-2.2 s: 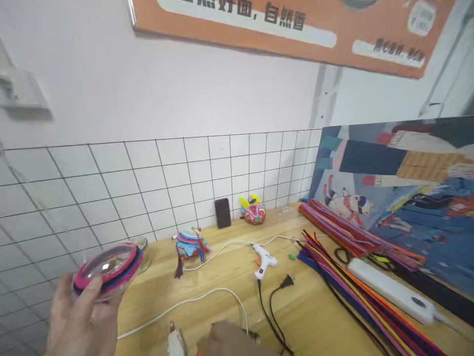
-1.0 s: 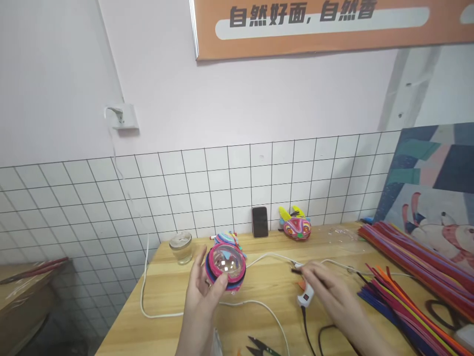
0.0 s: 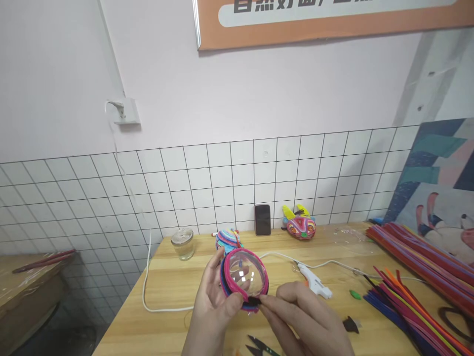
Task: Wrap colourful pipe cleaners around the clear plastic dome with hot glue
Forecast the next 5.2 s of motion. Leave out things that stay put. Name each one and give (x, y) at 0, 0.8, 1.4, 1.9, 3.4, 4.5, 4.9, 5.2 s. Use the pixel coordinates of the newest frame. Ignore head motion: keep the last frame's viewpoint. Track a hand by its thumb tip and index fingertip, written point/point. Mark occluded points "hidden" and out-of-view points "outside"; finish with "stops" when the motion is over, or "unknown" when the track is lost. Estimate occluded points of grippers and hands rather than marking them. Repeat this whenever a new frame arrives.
clear plastic dome wrapped in pipe cleaners: (244, 278) (247, 279) (246, 281) (233, 276) (244, 288) (242, 293) (244, 298) (246, 302)
black pipe cleaner: (256, 301) (256, 301) (258, 303) (256, 297) (247, 296) (258, 310) (258, 318) (256, 323)
left hand: (239, 291)/(224, 250) (246, 292)/(228, 251) (248, 289)/(227, 251) (228, 276)/(215, 246) (232, 283)/(240, 259) (235, 285)/(238, 259) (235, 294)/(238, 262) (230, 295)/(243, 265)
right hand: (268, 307)/(259, 299) (268, 308)/(259, 304) (265, 308)/(253, 296) (275, 302)/(264, 300) (274, 318)/(250, 308) (270, 309)/(263, 320) (267, 312)/(274, 328) (267, 316)/(278, 331)

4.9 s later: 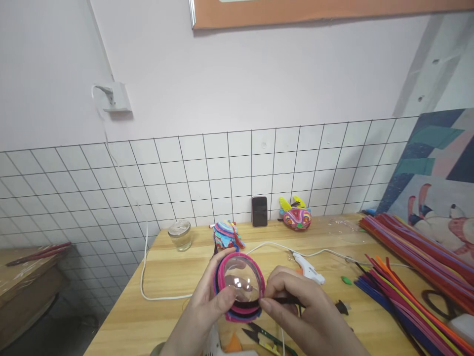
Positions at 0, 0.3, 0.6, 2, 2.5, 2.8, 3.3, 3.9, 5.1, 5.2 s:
clear plastic dome wrapped in pipe cleaners: (241, 286) (242, 290) (241, 288) (240, 291) (243, 292) (241, 286) (236, 275) (234, 270) stops
black pipe cleaner: (254, 304) (252, 308) (253, 305) (248, 306) (248, 302) (247, 291) (239, 279) (229, 280) (251, 302) (248, 306)
left hand: (231, 282)/(235, 251) (226, 283)/(240, 254) (245, 301)/(245, 260) (229, 286)/(241, 257) (221, 265)/(240, 254) (216, 257)/(232, 250) (225, 267)/(236, 253) (244, 285)/(220, 234) (235, 276)/(229, 247) (233, 282)/(226, 249)
right hand: (263, 298)/(269, 313) (263, 302)/(273, 315) (261, 298)/(269, 312) (254, 299)/(253, 267) (253, 292)/(253, 266) (254, 279)/(251, 256) (250, 275)/(250, 252) (248, 286)/(246, 254) (253, 308)/(247, 311) (253, 314)/(244, 315)

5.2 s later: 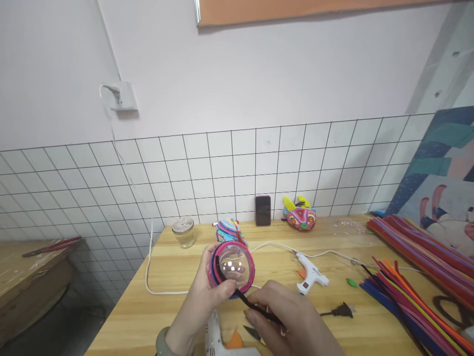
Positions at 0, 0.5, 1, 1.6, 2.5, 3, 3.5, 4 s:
clear plastic dome wrapped in pipe cleaners: (233, 268) (234, 267) (242, 271) (239, 269) (255, 285) (256, 289) (246, 273) (258, 281)
black pipe cleaner: (249, 304) (248, 304) (243, 297) (250, 303) (261, 279) (255, 282) (250, 285) hidden
left hand: (234, 279)/(228, 247) (228, 283)/(225, 241) (232, 285)/(233, 242) (246, 289)/(234, 244) (258, 309)/(245, 249) (267, 316)/(250, 251) (251, 292)/(233, 241) (252, 293)/(241, 252)
right hand: (253, 311)/(245, 312) (252, 312)/(243, 307) (251, 302)/(255, 312) (254, 304)/(256, 316) (262, 289)/(262, 282) (265, 281)/(263, 272) (273, 266)/(272, 255) (261, 283)/(260, 251)

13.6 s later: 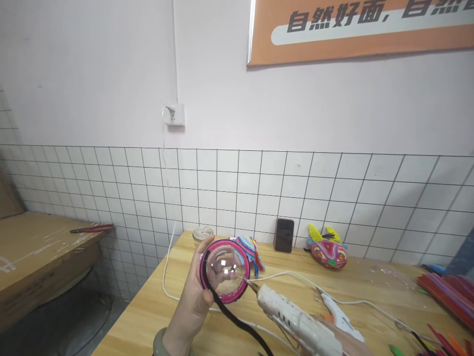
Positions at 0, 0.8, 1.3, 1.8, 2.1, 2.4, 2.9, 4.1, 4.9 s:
clear plastic dome wrapped in pipe cleaners: (224, 270) (227, 273) (202, 248) (226, 263) (251, 275) (255, 277) (260, 286) (265, 299) (268, 301)
black pipe cleaner: (237, 321) (225, 325) (229, 295) (235, 312) (261, 312) (266, 309) (273, 311) (279, 317) (280, 323)
large white hot glue gun: hidden hidden (256, 310) outside stops
left hand: (206, 293)/(214, 237) (202, 276)/(220, 239) (183, 243)/(200, 233) (215, 251)/(227, 245) (248, 267)/(250, 261) (253, 275)/(253, 262) (258, 285)/(259, 267) (258, 287)/(262, 274) (258, 282)/(269, 277)

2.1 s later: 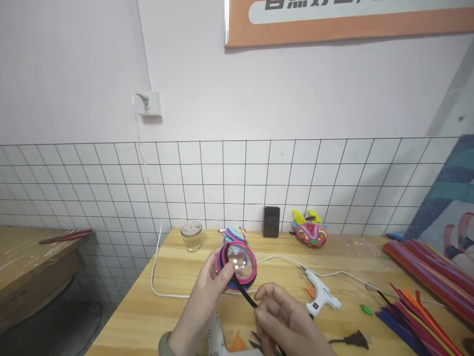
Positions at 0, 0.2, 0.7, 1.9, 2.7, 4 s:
clear plastic dome wrapped in pipe cleaners: (238, 265) (242, 266) (247, 274) (252, 286) stops
black pipe cleaner: (249, 299) (253, 295) (261, 295) (266, 301) (267, 306) (260, 310)
left hand: (234, 257)/(237, 251) (239, 265)/(240, 252) (245, 273)/(246, 256) (245, 276)/(249, 262) (245, 271)/(256, 264) (250, 307)/(248, 255)
right hand: (258, 307)/(257, 307) (260, 299)/(258, 312) (267, 294)/(268, 308) (268, 298)/(279, 304) (269, 302)/(276, 296) (265, 300)/(261, 267)

